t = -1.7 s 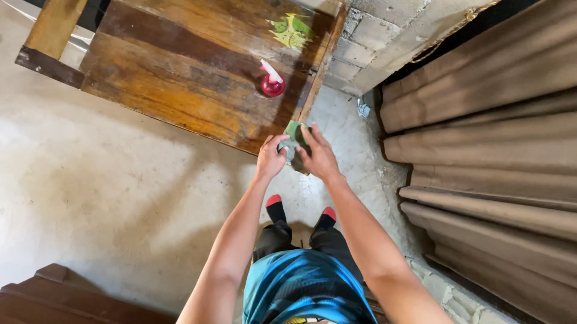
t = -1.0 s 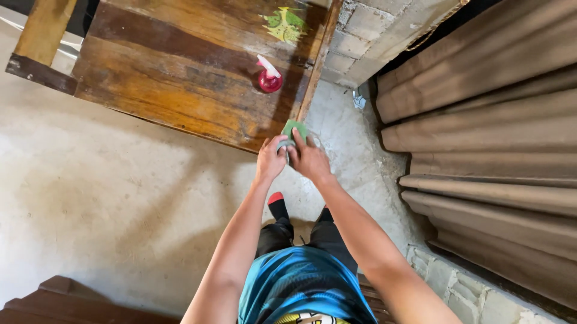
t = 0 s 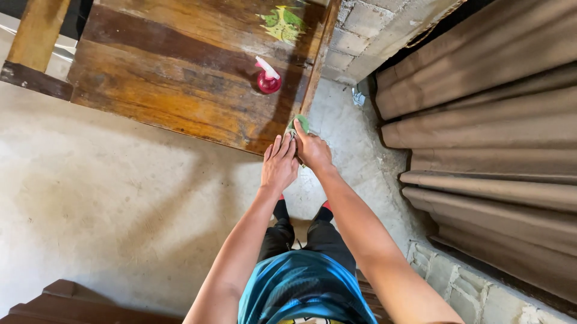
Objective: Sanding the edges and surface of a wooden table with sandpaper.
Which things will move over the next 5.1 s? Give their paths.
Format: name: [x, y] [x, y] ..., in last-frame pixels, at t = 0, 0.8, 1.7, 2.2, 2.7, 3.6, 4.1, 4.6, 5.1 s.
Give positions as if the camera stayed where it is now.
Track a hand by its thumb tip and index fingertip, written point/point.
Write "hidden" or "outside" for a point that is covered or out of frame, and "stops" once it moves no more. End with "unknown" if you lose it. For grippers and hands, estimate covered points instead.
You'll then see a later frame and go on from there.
folded green and grey cloth: [297, 130] [299, 124] [310, 101] [315, 83] [316, 66] [297, 110] [280, 111] [280, 111] [273, 97]
left hand: [295, 161]/[293, 139] [303, 161]/[297, 135] [329, 140]/[312, 112] [337, 121]/[317, 94] [341, 102]/[316, 76] [295, 122]/[294, 113] [257, 110]/[267, 99] [250, 113]/[266, 102] [256, 119]/[278, 107]
right hand: [296, 138]/[295, 119] [302, 133]/[300, 114] [313, 110]/[310, 92] [319, 94]/[314, 75] [321, 75]/[314, 56] [307, 104]/[302, 90] [306, 92]/[302, 100] [300, 88]/[295, 89] [293, 68]/[275, 71]

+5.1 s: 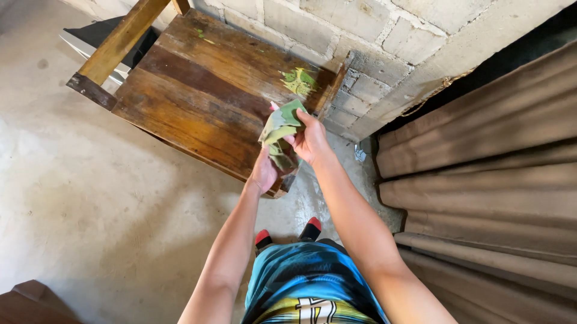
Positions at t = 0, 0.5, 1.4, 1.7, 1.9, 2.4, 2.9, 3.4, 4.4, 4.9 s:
folded green and grey cloth: [281, 129] [283, 131] [284, 143] [285, 147] [288, 148] [295, 152] [300, 146] [306, 146] [299, 165] [296, 170]
left hand: [266, 143]/[285, 139] [276, 145]/[280, 137] [253, 136]/[274, 129] [255, 146]/[269, 132] [265, 137]/[280, 131] [286, 157]/[286, 161] [279, 151]/[284, 157] [286, 151]/[289, 153] stops
right hand: [299, 109]/[286, 110] [303, 117]/[295, 118] [302, 140]/[301, 144] [302, 143]/[300, 146] [304, 141]/[302, 142] [288, 165]/[306, 153] [298, 150]/[312, 143] [305, 151]/[312, 144] [297, 171]/[298, 163] [295, 174]/[296, 167]

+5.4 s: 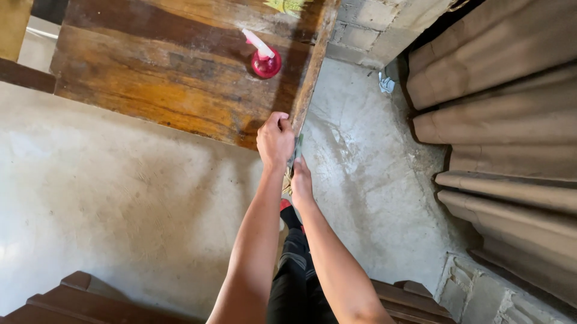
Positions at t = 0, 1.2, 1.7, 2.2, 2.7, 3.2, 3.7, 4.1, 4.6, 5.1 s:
folded green and grey cloth: [295, 158] [303, 138] [305, 126] [307, 124] [307, 122] [306, 127] [306, 138] [311, 121] [316, 104] [319, 98]
left hand: [284, 118]/[285, 115] [286, 117]/[287, 115] [286, 115]/[286, 116] [287, 119]/[287, 122] [291, 120]/[291, 119] [292, 119]/[292, 121] [294, 117]/[294, 123] [295, 118]/[293, 122] [297, 118]/[296, 121] [313, 80]/[305, 74]
right hand: [297, 158]/[293, 146] [298, 155]/[300, 139] [301, 143]/[303, 128] [305, 138]/[305, 123] [307, 136]/[306, 123] [305, 141]/[304, 128] [304, 153]/[305, 139] [308, 140]/[312, 124] [315, 122]/[317, 109] [316, 112]/[316, 100]

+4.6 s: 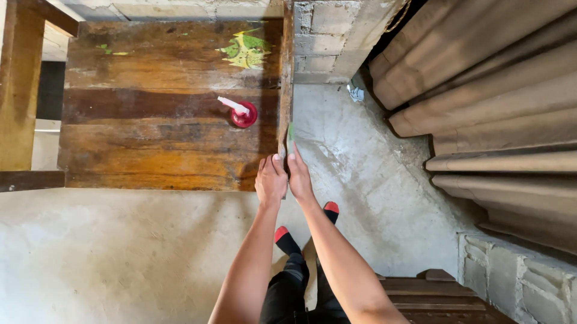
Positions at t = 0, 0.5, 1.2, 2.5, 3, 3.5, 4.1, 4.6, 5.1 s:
folded green and grey cloth: [290, 140] [292, 133] [290, 97] [292, 95] [292, 86] [293, 90] [292, 96] [292, 111] [294, 135]
left hand: [275, 156]/[276, 157] [280, 122]/[274, 116] [274, 112]/[272, 112] [275, 109]/[273, 109] [275, 109]/[273, 109] [276, 109]/[275, 110] [276, 109]/[274, 111] [276, 115]/[276, 115] [274, 120]/[275, 118]
right hand: [292, 156]/[292, 143] [292, 146]/[291, 134] [291, 112]/[292, 101] [293, 112]/[293, 100] [295, 102]/[296, 90] [292, 104]/[294, 95] [292, 113]/[294, 101] [291, 123]/[291, 115] [294, 145]/[294, 139]

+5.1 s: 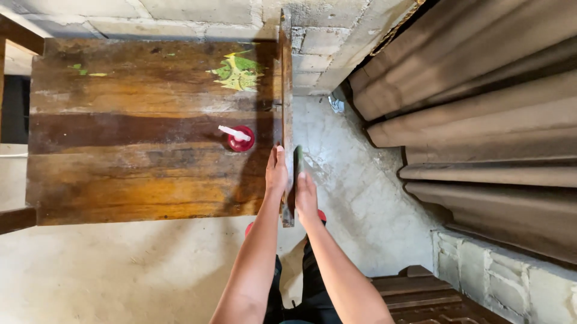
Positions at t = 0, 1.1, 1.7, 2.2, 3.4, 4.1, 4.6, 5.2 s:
folded green and grey cloth: [298, 162] [290, 141] [285, 142] [282, 157] [282, 164] [286, 163] [280, 178] [271, 209]
left hand: [279, 147]/[276, 143] [282, 140]/[285, 139] [280, 140]/[284, 136] [277, 161]/[284, 157] [277, 172]/[278, 160] [277, 172]/[278, 163] [277, 186]/[279, 186] [253, 208]/[269, 198]
right hand: [300, 174]/[298, 165] [304, 162]/[291, 156] [294, 159]/[290, 150] [295, 159]/[289, 151] [301, 159]/[290, 152] [304, 166]/[287, 163] [293, 187]/[295, 173] [296, 205]/[284, 203]

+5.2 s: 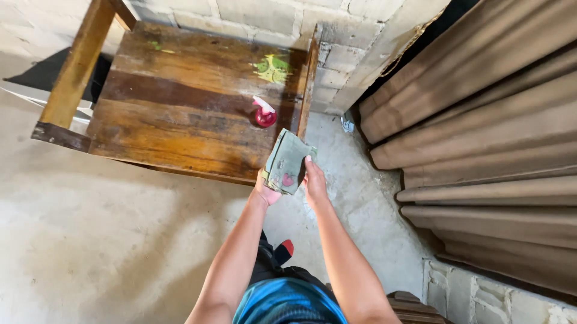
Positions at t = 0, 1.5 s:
folded green and grey cloth: [288, 162] [238, 125]
left hand: [273, 160]/[287, 156] [233, 121]/[241, 122]
right hand: [309, 157]/[299, 158] [273, 121]/[278, 115]

